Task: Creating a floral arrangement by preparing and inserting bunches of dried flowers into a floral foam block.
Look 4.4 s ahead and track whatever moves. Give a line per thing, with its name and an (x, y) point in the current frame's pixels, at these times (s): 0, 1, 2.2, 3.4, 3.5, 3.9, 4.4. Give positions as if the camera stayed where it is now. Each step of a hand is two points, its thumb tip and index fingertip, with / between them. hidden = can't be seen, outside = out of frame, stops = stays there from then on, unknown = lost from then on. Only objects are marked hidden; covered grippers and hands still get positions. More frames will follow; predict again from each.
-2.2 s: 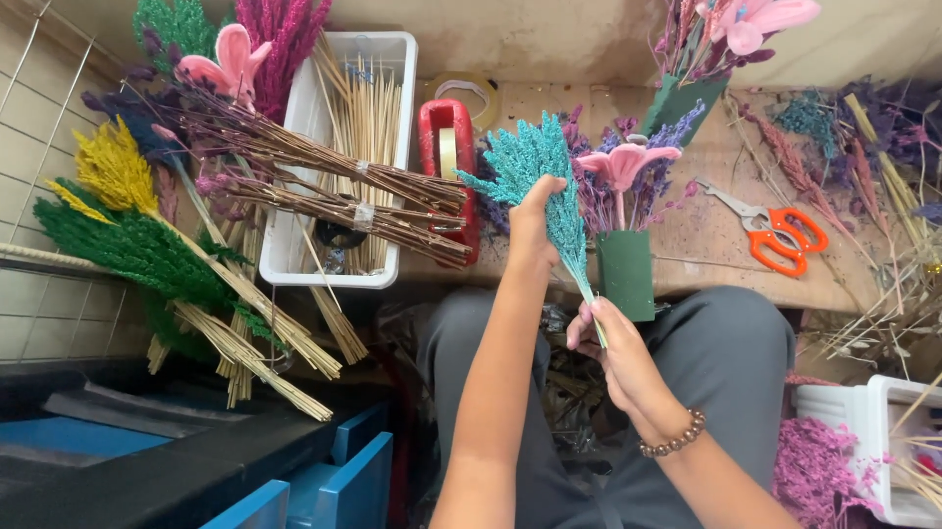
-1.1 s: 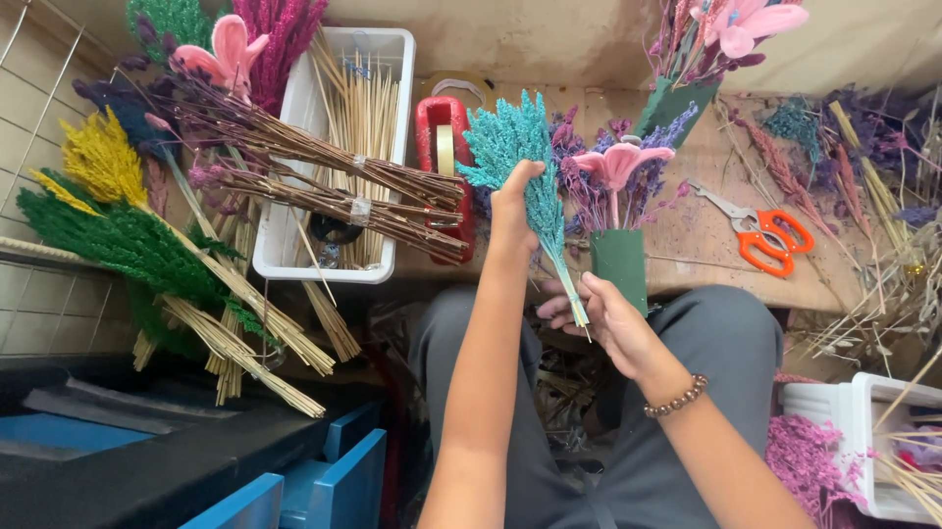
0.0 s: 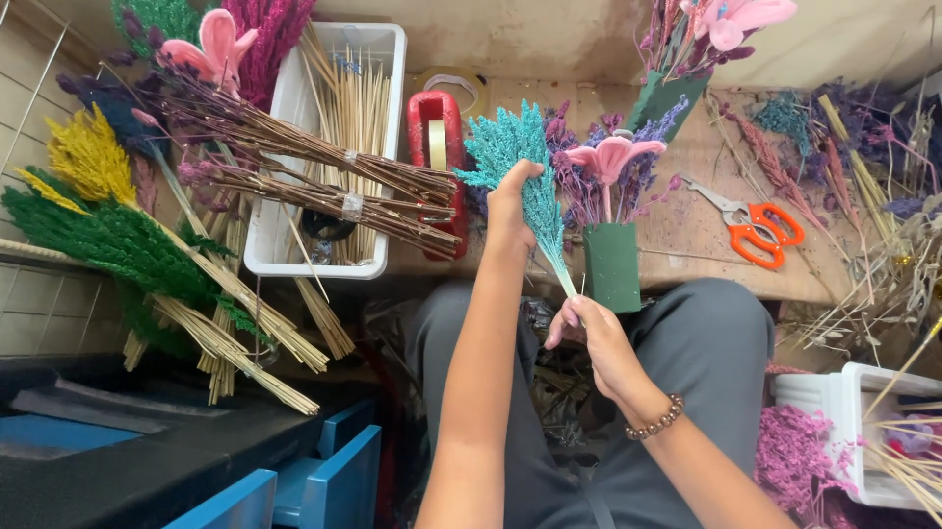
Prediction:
bunch of teal dried grass: (524, 176) (531, 183) (548, 174) (536, 176) (538, 172) (543, 168) (528, 167)
left hand: (541, 168)/(532, 178) (545, 179)/(538, 191) (564, 171)/(559, 182) (553, 169)/(545, 180) (557, 167)/(547, 178) (560, 167)/(553, 179) (543, 168)/(546, 182)
right hand: (571, 297)/(572, 324) (577, 305)/(573, 329) (584, 300)/(561, 315) (585, 306)/(577, 326) (586, 304)/(579, 325) (602, 292)/(542, 310) (572, 303)/(562, 330)

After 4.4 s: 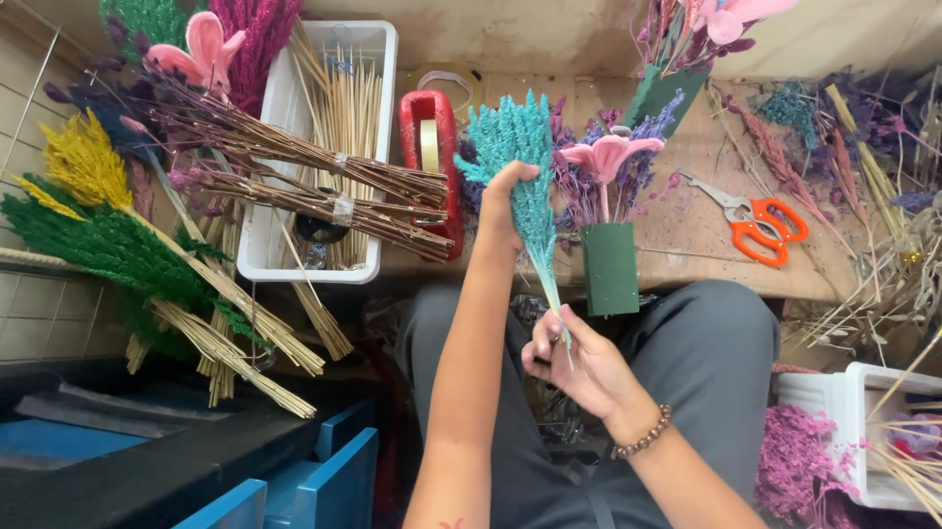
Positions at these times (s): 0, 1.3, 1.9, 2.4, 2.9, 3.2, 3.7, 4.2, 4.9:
bunch of teal dried grass: (521, 169) (512, 165) (520, 178) (493, 174) (491, 156) (517, 162) (524, 183) (504, 179) (510, 186)
left hand: (536, 170)/(539, 183) (526, 158)/(528, 168) (525, 172)/(523, 180) (508, 151)/(502, 152) (499, 144)/(499, 153) (527, 158)/(537, 160) (540, 185)/(553, 188) (521, 185)/(520, 192) (529, 189)/(526, 196)
right hand: (567, 306)/(557, 333) (593, 300)/(550, 326) (568, 304)/(561, 328) (549, 366)/(561, 386) (574, 345)/(565, 358) (580, 347)/(576, 318) (586, 347)/(569, 352) (567, 336)/(550, 358) (599, 331)/(587, 315)

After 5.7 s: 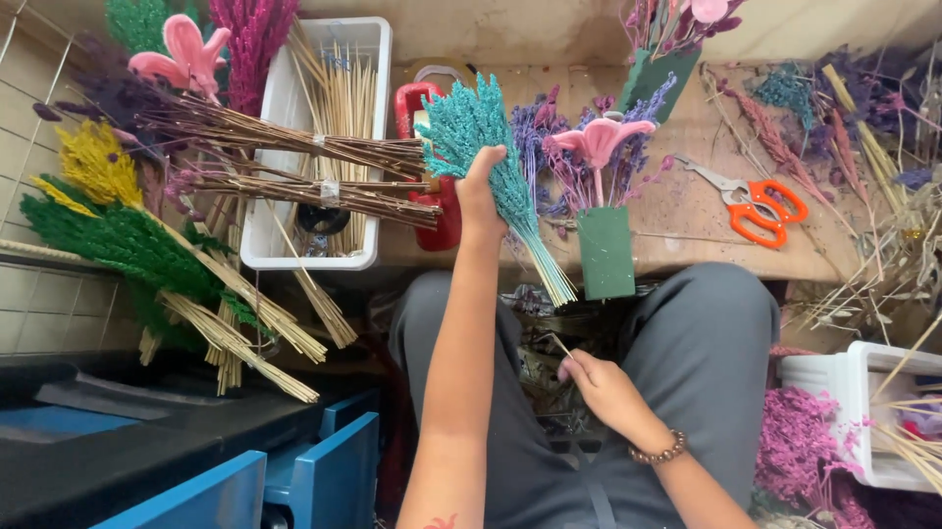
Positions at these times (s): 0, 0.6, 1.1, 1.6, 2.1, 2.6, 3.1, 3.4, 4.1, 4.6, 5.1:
bunch of teal dried grass: (489, 159) (537, 175) (491, 154) (542, 170) (511, 156) (590, 173) (824, 90) (772, 146) stops
green foam block with pink lily and purple flowers: (605, 251) (605, 251) (605, 251) (605, 251) (605, 251) (605, 251) (605, 251) (605, 251) (616, 249) (628, 229) (632, 226)
teal dried grass sprig: hidden hidden hidden hidden hidden hidden hidden hidden hidden (861, 119) outside
left hand: (505, 149)/(504, 158) (568, 173)/(540, 168) (513, 153)/(502, 151) (566, 171)/(547, 165) (538, 162)/(526, 158) (612, 191)/(600, 179) (600, 156)/(582, 128) (594, 222)/(544, 200) (611, 248)/(591, 241) (628, 242)/(603, 200) (628, 241)/(610, 189)
right hand: (568, 365)/(568, 367) (548, 271)/(555, 307) (568, 356)/(564, 384) (551, 270)/(539, 288) (547, 380)/(540, 402) (594, 297)/(575, 308) (796, 213)/(804, 212) (791, 239)/(813, 222) (832, 215)/(833, 211) (835, 220)/(839, 210) (826, 171)/(840, 172)

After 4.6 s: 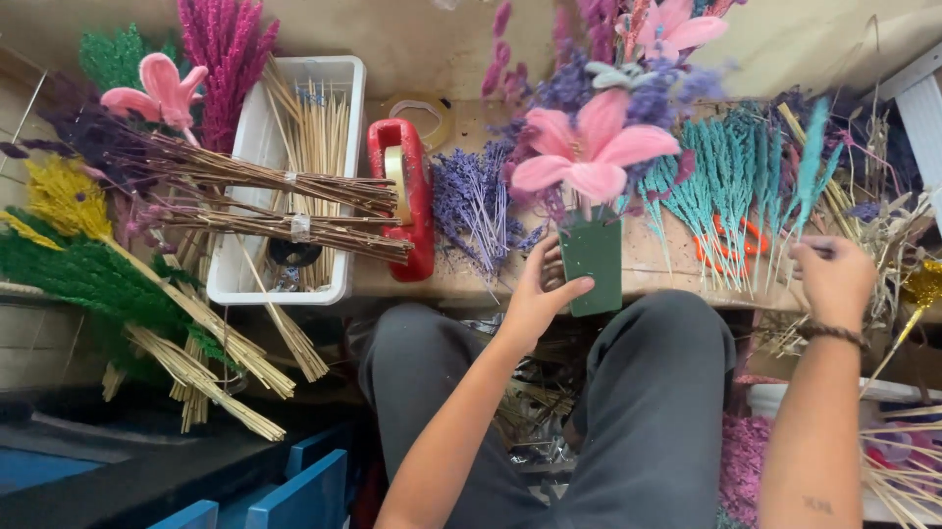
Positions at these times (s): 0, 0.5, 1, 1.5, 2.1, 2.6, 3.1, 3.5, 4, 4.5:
green foam block with pink lily and purple flowers: (592, 266) (595, 265) (605, 272) (611, 279) (612, 279) (593, 257) (574, 231) (575, 245) (557, 232) (573, 232)
teal dried grass sprig: (810, 159) (888, 165) (879, 61) (883, 64) (868, 68) (757, 18) (638, 3) (661, 10) hidden hidden
teal dried grass sprig: hidden hidden hidden hidden hidden hidden hidden (748, 115) (852, 191) (780, 97)
left hand: (591, 279)/(570, 236) (591, 278)/(575, 226) (595, 289)/(587, 234) (603, 294)/(596, 233) (602, 293)/(594, 233) (586, 269)/(571, 214) (573, 246)/(545, 201) (590, 254)/(551, 222) (592, 243)/(531, 199) (605, 248)/(540, 201)
right hand: (791, 252)/(795, 243) (771, 214)/(783, 215) (727, 190)/(749, 199) (728, 214)/(742, 207) (688, 220)/(691, 208) (725, 231)/(724, 224) (702, 243)/(702, 241) (712, 238)/(721, 234) (701, 247)/(721, 251) (620, 190)/(634, 196)

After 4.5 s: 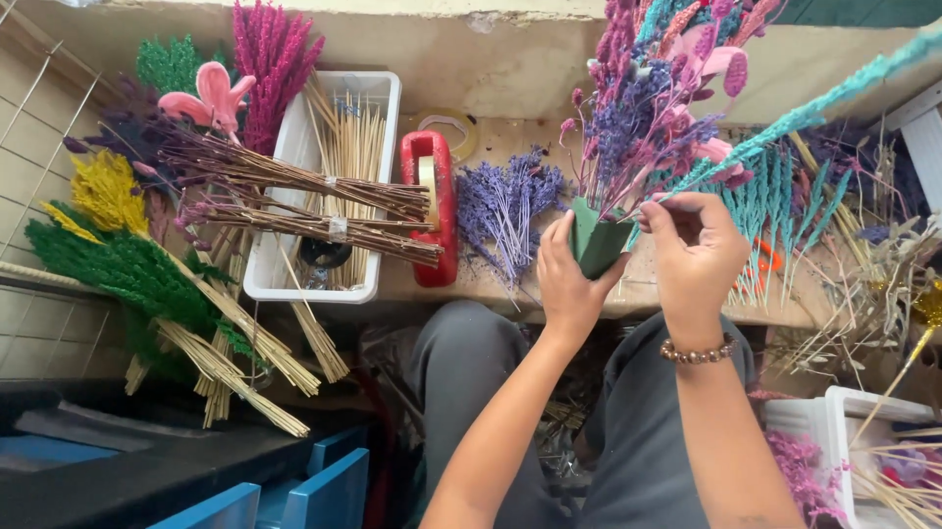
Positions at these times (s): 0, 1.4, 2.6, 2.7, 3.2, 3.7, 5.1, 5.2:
teal dried grass sprig: (802, 116) (752, 95) (646, 90) (649, 93) (572, 96) (606, 92) (622, 95) (624, 96)
teal dried grass sprig: (646, 208) (646, 208) (646, 208) (642, 215) (694, 187) (740, 107) (691, 106) (701, 105)
right hand: (648, 199)/(662, 205) (615, 208)/(631, 214) (639, 252)/(653, 264) (620, 260)/(636, 268) (700, 249)/(698, 250) (664, 204)/(681, 205) (625, 215)/(633, 223) (625, 216)/(633, 224)

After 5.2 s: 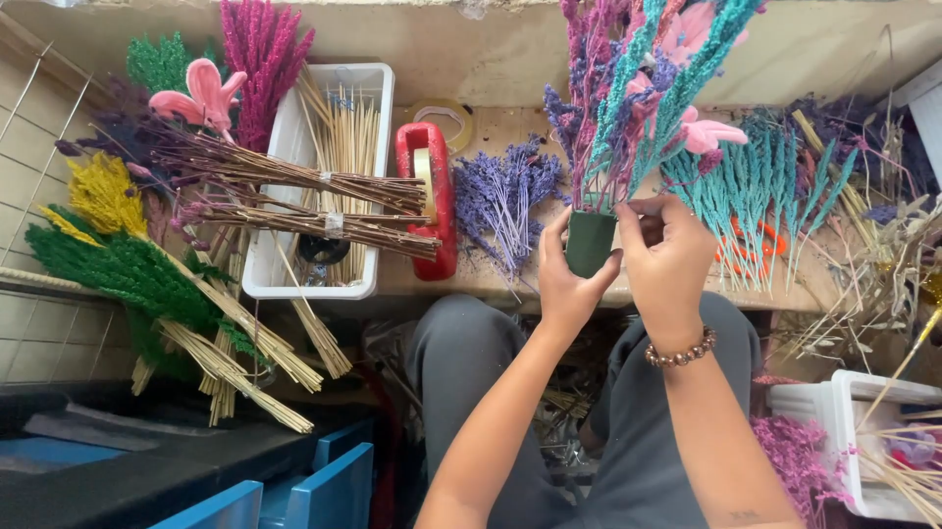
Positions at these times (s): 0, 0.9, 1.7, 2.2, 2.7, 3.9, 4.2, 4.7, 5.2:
green foam block with pink lily and purple flowers: (590, 242) (593, 239) (595, 238) (608, 277) (609, 278) (616, 276) (619, 276) (620, 269) (617, 263)
teal dried grass sprig: hidden hidden (709, 17) (830, 64) (837, 61) hidden hidden hidden hidden
teal dried grass sprig: (621, 79) (526, 62) (521, 59) (518, 57) (515, 51) hidden hidden hidden hidden
teal dried grass sprig: (689, 82) (585, 75) (506, 67) (498, 64) (487, 59) (514, 59) (514, 59) (521, 63) (507, 59)
teal dried grass sprig: hidden hidden (767, 118) (887, 84) (872, 58) (872, 51) (865, 48) (835, 41) (803, 33)
left hand: (624, 256)/(573, 208) (609, 242)/(578, 215) (599, 241)/(581, 201) (600, 273)/(600, 224) (599, 276)/(599, 229) (606, 273)/(609, 228) (610, 272)/(614, 227) (614, 272)/(612, 221) (608, 261)/(599, 214)
right hand: (624, 204)/(632, 212) (747, 241)/(746, 243) (781, 228)/(779, 229) (770, 213)/(777, 210) (737, 199)/(744, 206) (712, 213)/(721, 214) (688, 222)/(697, 223) (668, 228)/(683, 232) (752, 237)/(755, 239)

